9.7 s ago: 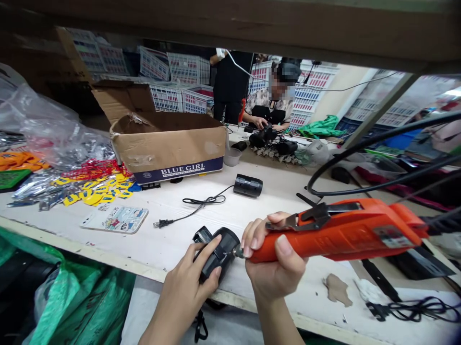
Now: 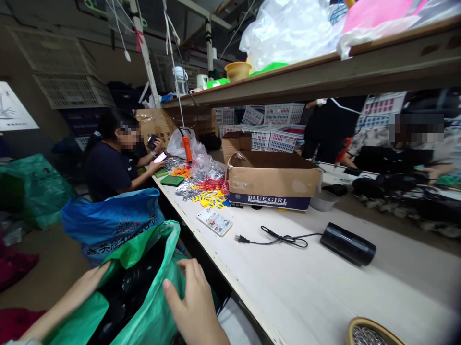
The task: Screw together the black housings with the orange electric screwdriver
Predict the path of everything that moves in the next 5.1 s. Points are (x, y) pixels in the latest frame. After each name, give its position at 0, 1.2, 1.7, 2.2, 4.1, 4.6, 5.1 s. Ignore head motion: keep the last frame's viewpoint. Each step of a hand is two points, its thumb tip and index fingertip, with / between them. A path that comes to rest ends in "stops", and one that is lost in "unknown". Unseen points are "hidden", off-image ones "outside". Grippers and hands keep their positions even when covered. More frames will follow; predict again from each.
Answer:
black cylindrical housing with cord: (348, 244) (348, 244) (348, 244) (348, 244) (324, 237) stops
green woven bag: (130, 292) (130, 320) hidden hidden hidden hidden hidden
right hand: (170, 283)/(174, 268) (178, 262)/(177, 249) (269, 285)/(259, 278) unknown

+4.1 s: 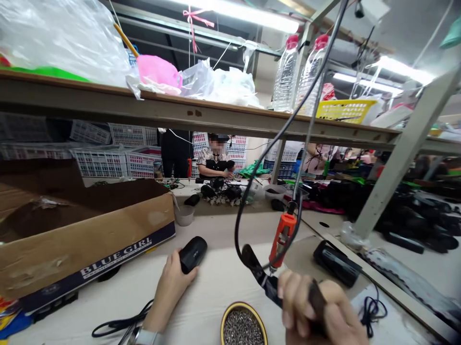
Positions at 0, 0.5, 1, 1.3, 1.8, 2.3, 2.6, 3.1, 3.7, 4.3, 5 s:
black cylindrical housing with cord: (192, 255) (191, 255) (192, 256) (192, 256) (192, 255) (192, 256) (187, 247) (205, 262) (210, 266) (213, 270) (213, 271)
black U-shaped bracket: (269, 286) (330, 290) (389, 294) (343, 235) (342, 197) (222, 283) (210, 263) (219, 273) (223, 284) (226, 287) (227, 289)
left hand: (194, 264)/(183, 251) (193, 265)/(183, 252) (194, 264)/(183, 251) (194, 264)/(183, 251) (195, 263)/(183, 252) (196, 264)/(184, 251) (193, 254)/(179, 246) (210, 269)/(198, 262) (213, 272)/(207, 258) (213, 280)/(209, 258) (213, 281)/(209, 259)

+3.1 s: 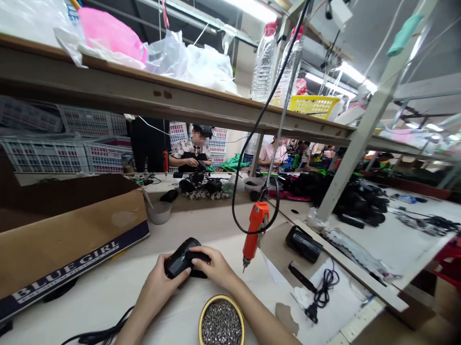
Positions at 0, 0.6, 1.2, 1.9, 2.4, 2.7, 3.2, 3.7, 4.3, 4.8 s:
black cylindrical housing with cord: (182, 260) (188, 263) (190, 266) stops
black U-shaped bracket: (198, 268) (202, 278) (205, 280) (206, 282) stops
left hand: (188, 266)/(175, 260) (191, 268)/(185, 255) (191, 276)/(188, 254) (191, 277)/(187, 255) (193, 278)/(189, 257) (193, 277)/(188, 256) (193, 278)/(190, 257) (194, 279)/(190, 256) (196, 276)/(189, 259) (198, 274)/(189, 259)

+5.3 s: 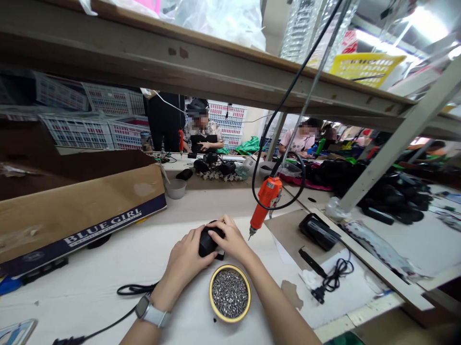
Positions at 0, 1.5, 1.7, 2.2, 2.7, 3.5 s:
black cylindrical housing with cord: (210, 240) (201, 234) (203, 235) (208, 237) stops
left hand: (210, 250)/(206, 227) (205, 244)/(198, 222) (206, 245)/(199, 223) (209, 250)/(205, 226) stops

